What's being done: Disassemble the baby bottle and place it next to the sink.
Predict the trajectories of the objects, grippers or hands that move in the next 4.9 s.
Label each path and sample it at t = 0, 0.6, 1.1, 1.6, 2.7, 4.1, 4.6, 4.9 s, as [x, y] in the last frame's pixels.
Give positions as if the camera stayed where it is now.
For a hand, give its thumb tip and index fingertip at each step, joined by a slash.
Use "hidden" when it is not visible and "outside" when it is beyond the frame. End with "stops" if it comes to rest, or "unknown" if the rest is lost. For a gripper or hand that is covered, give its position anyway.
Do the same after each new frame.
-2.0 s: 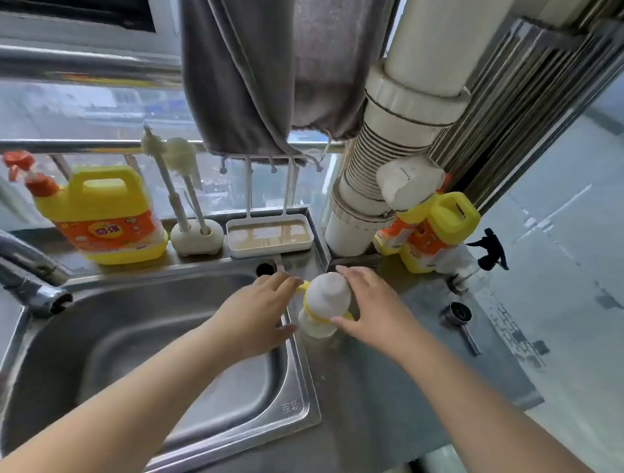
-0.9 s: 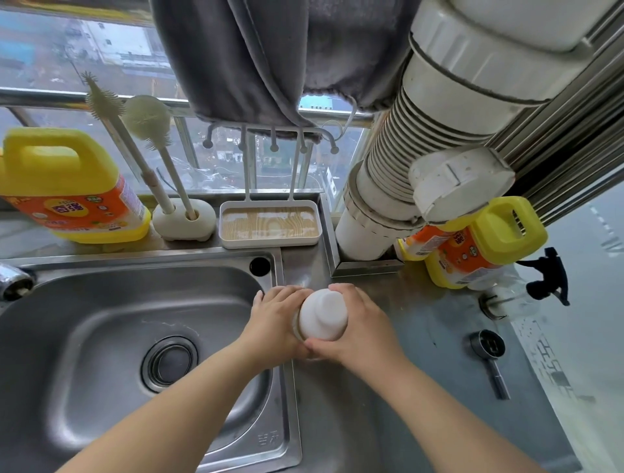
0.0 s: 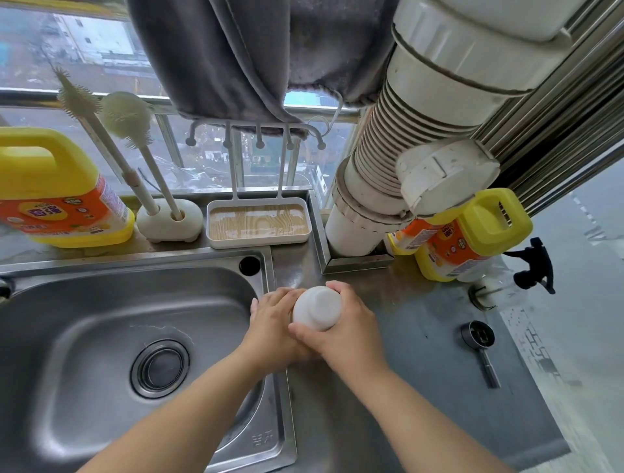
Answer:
white dome bottle cap: [317, 308] [320, 316] [320, 315] [319, 314] [316, 314] [340, 283] [302, 299] [289, 274]
clear baby bottle body: hidden hidden hidden hidden [309, 353] [275, 337] hidden hidden
yellow and white collar with handles: hidden hidden hidden [296, 329] [296, 326] [293, 327] [261, 343] [262, 344]
yellowish silicone nipple: hidden hidden hidden hidden hidden [297, 322] [262, 339] [263, 341]
left hand: [323, 348]/[313, 291] [328, 356]/[317, 293] [325, 353]/[311, 290] [332, 352]/[311, 291] [323, 357]/[312, 294] [293, 365]/[292, 298] [265, 387]/[262, 313] [263, 383]/[257, 312]
right hand: [289, 329]/[325, 280] [305, 349]/[312, 278] [310, 345]/[316, 261] [305, 340]/[322, 279] [296, 348]/[311, 281] [319, 303]/[336, 258] [289, 304]/[304, 274] [291, 277]/[291, 244]

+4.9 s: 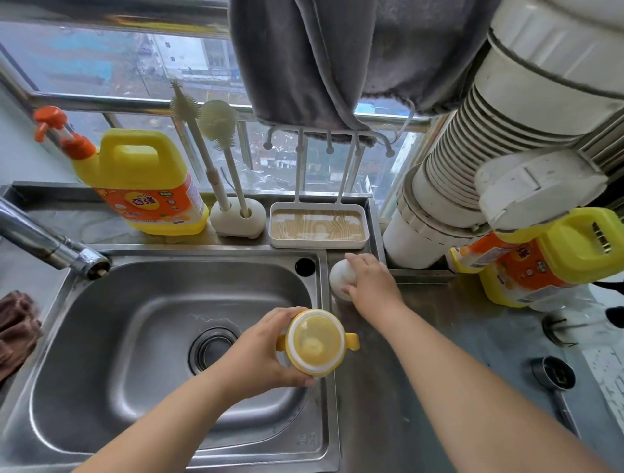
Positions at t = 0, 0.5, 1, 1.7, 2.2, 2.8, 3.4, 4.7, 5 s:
clear baby bottle body: hidden hidden [275, 301] [245, 304] [317, 314] [335, 344] [355, 327] [362, 319] [362, 319]
yellow and white collar with handles: [316, 343] [316, 341] [309, 268] [290, 242] [376, 237] [407, 272] [441, 292] [246, 301] [220, 312]
yellowish silicone nipple: [317, 340] [323, 336] [334, 255] [328, 223] [419, 226] [436, 267] [466, 290] [273, 302] [247, 312]
pale yellow straw: hidden hidden [279, 294] [260, 300] [348, 287] [372, 305] [408, 322] hidden hidden
left hand: [315, 382]/[314, 311] [315, 372]/[312, 316] [264, 339]/[274, 276] [212, 311]/[286, 278] [290, 359]/[324, 301] [330, 389]/[335, 316] [355, 356]/[348, 298] [261, 296]/[266, 278] [234, 296]/[245, 285]
right hand: [345, 282]/[347, 249] [306, 382]/[311, 300] [275, 286]/[312, 242] [257, 309]/[294, 212] [354, 282]/[377, 221] [387, 294]/[412, 251] [421, 315]/[447, 276] [243, 330]/[259, 258] [230, 335]/[236, 270]

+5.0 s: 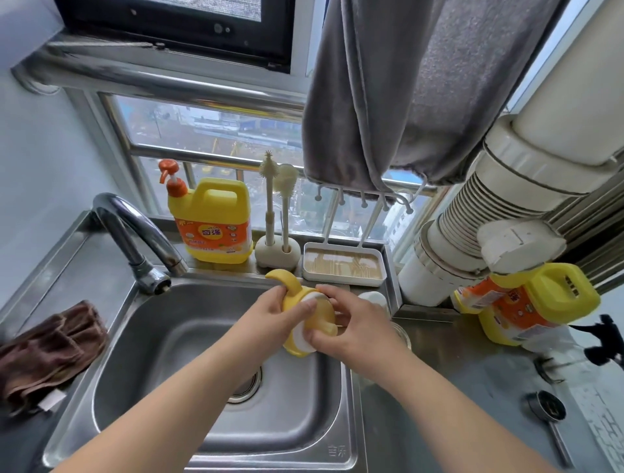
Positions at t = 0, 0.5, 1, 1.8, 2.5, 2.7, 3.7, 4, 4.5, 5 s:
yellow and white collar with handles: [301, 316] [296, 318] [302, 320] [335, 375] [383, 387] [387, 375] hidden hidden [390, 375] [390, 375]
yellowish silicone nipple: [321, 317] [321, 316] [328, 323] [429, 349] [462, 376] [462, 371] [402, 355] [389, 385] [431, 400] [435, 428]
pale yellow straw: hidden hidden hidden [392, 354] [432, 379] [435, 375] hidden hidden [375, 409] [408, 428]
left hand: [323, 300]/[315, 299] [314, 324]/[311, 304] [312, 328]/[313, 312] [330, 365]/[324, 368] [382, 407]/[361, 389] [387, 394]/[366, 381] [388, 357]/[388, 366] [372, 376]/[377, 384] [356, 395]/[368, 396] [377, 426]/[384, 427]
right hand: [307, 334]/[309, 287] [304, 323]/[305, 278] [319, 335]/[314, 282] [413, 351]/[407, 314] [448, 378]/[438, 339] [450, 376]/[437, 337] [385, 370]/[386, 332] [385, 391]/[361, 352] [409, 411]/[417, 376] [416, 444]/[426, 404]

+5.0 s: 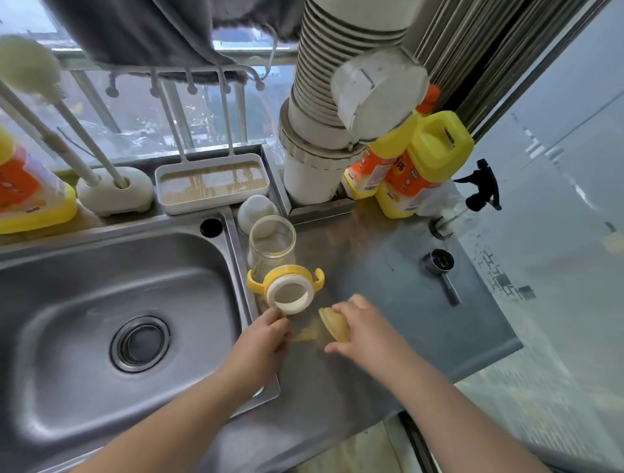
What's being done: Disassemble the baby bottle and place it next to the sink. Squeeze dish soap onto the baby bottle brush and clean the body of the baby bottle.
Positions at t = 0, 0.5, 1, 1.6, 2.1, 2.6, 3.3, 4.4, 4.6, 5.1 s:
yellowish silicone nipple: [334, 324] [304, 341] stops
pale yellow straw: [303, 337] [274, 344] stops
round-headed white bottle brush: [64, 111] [64, 111] [64, 111] [64, 111] [64, 111] [67, 113] outside outside outside outside
yellow dish soap jug with orange pump: [21, 183] [21, 183] [21, 183] [21, 183] [21, 183] [21, 183] [21, 183] outside outside outside
left hand: [283, 341]/[286, 342] [255, 355]/[260, 348] [140, 338]/[147, 330] outside outside/[16, 325] [48, 278]/[62, 253] outside outside outside outside
right hand: [319, 345]/[328, 303] [299, 351]/[299, 312] [193, 315]/[184, 311] [76, 348]/[63, 351] [91, 317]/[88, 301] [79, 130]/[81, 124] [2, 130]/outside [9, 212]/outside [9, 204]/outside outside

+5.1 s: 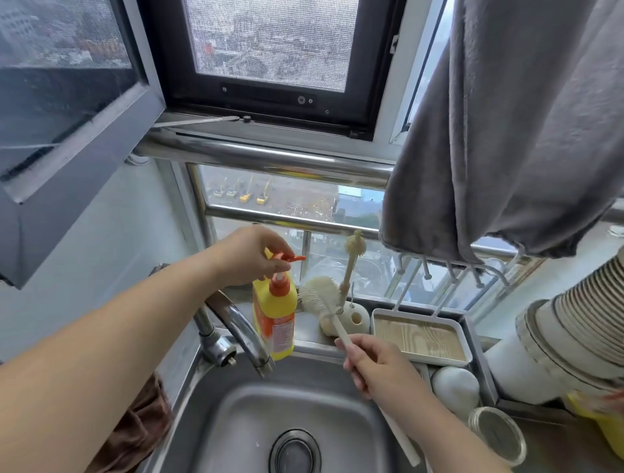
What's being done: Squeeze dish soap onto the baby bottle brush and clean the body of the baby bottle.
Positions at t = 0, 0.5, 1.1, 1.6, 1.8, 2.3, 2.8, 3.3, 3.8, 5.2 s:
clear baby bottle body: [494, 437] [494, 437] [494, 437] [494, 437] [494, 437] [494, 437] [494, 438] [466, 410] [343, 420] [334, 434]
round-headed white bottle brush: [349, 347] [338, 340] [322, 337] [347, 352] [410, 385] outside outside [623, 461] [430, 430] [408, 425]
yellow dish soap jug with orange pump: [275, 309] [267, 302] [264, 302] stops
left hand: [290, 266]/[294, 258] [274, 272]/[284, 259] [270, 275]/[281, 263] [268, 269]/[278, 259] [316, 264]/[325, 242] outside/[461, 405] [497, 470]/[493, 404] [481, 439]/[466, 369] [353, 467]/[349, 374] [349, 471]/[348, 378]
right hand: [345, 345]/[332, 347] [333, 335]/[316, 325] [317, 328]/[303, 333] [342, 345]/[325, 337] [400, 380]/[383, 385] outside outside [592, 461]/[575, 429] [425, 406]/[416, 408] [407, 407]/[410, 406]

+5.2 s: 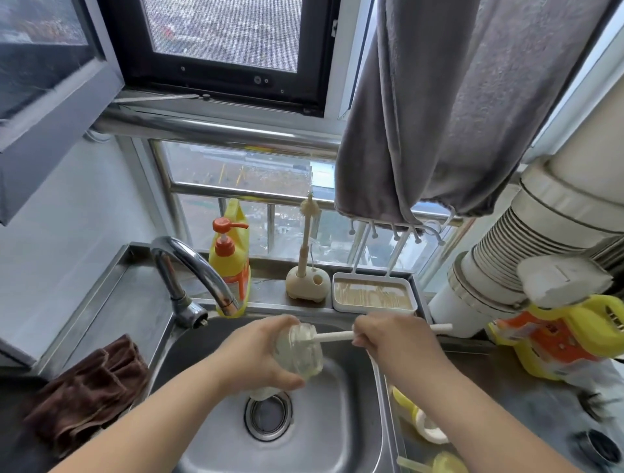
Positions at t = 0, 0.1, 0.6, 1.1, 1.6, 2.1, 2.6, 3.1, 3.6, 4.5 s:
clear baby bottle body: [292, 356] [302, 359] [301, 357] [308, 360] [320, 359] [306, 356] [313, 357] [319, 363] [320, 348] [319, 349]
round-headed white bottle brush: [346, 335] [340, 338] [348, 336] [345, 340] [346, 335] [350, 334] [350, 349] [354, 337] [357, 332] [362, 347]
left hand: [304, 381]/[304, 316] [313, 385]/[314, 319] [314, 381]/[314, 317] [320, 389]/[321, 319] [331, 385]/[328, 315] [321, 383]/[320, 319] [317, 357]/[312, 322] [314, 396]/[322, 332] [317, 378]/[316, 306] [319, 386]/[319, 312]
right hand: [350, 329]/[353, 329] [340, 329]/[343, 329] [353, 318]/[362, 319] [345, 333]/[364, 335] [344, 333]/[364, 343] [356, 336]/[374, 340] [350, 341]/[366, 355] [354, 330]/[368, 341] [358, 336]/[379, 345] [357, 331]/[377, 346]

